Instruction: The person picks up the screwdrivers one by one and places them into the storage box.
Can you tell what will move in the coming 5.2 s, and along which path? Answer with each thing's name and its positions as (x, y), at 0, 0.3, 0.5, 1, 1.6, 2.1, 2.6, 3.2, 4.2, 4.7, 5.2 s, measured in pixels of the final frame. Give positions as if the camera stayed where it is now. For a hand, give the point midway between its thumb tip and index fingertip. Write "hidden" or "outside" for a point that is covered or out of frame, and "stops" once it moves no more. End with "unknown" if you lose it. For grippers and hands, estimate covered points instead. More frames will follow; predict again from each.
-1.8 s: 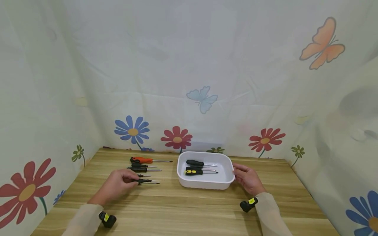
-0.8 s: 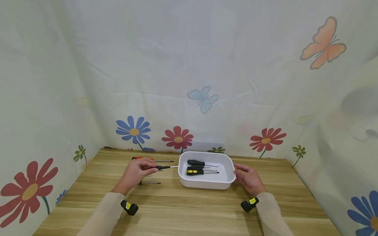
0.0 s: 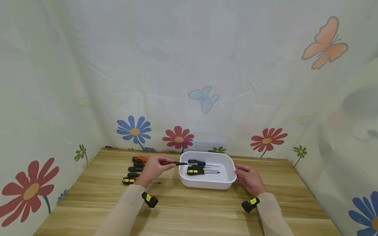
slim black screwdriver: (182, 164) (188, 163) (191, 163) (196, 167) (199, 172) (198, 176) (198, 176) (198, 178) (198, 178) hidden hidden
left hand: (172, 161) (177, 161) (180, 161) (187, 164) (191, 168) (191, 172) (188, 174) (188, 173) (189, 173) (189, 171) (184, 167)

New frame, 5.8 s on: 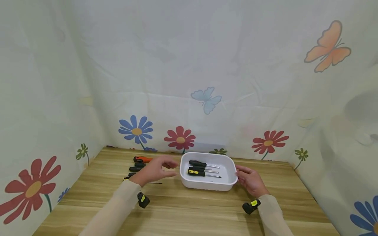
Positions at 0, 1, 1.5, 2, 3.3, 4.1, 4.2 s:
left hand: (175, 168) (153, 171) (140, 176) (134, 176) stops

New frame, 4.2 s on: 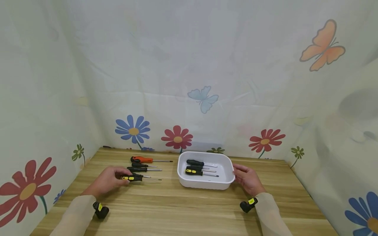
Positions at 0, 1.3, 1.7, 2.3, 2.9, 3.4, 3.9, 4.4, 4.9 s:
black and yellow screwdriver: (139, 178) (171, 164) (182, 167) (194, 169) (200, 173) (201, 173) (201, 176) stops
left hand: (130, 177) (161, 163) (172, 165) (185, 167) (191, 170) (191, 171) (190, 174) stops

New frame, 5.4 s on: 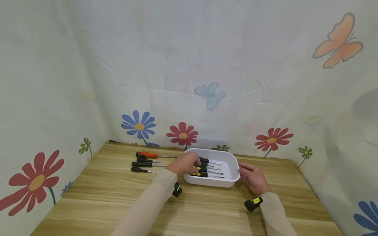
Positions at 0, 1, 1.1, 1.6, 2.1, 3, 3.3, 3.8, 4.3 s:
left hand: (196, 168) (178, 165) (175, 165) (160, 166) (146, 166) (138, 167) stops

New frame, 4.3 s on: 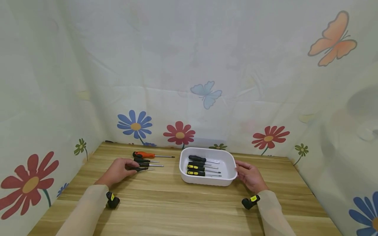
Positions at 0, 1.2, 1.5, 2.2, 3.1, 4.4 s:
small black screwdriver: (141, 168) (161, 158) (168, 157) (182, 158) (194, 159) (200, 166)
left hand: (136, 168) (155, 157) (161, 156) (175, 156) (186, 157) (193, 165)

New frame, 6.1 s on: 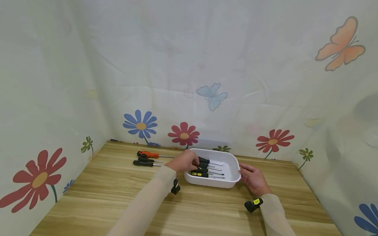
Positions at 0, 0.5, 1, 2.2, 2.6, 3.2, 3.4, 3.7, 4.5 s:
left hand: (195, 166) (189, 160) (173, 158) (144, 162) (141, 161) (139, 161) (139, 162) (139, 162) (142, 162)

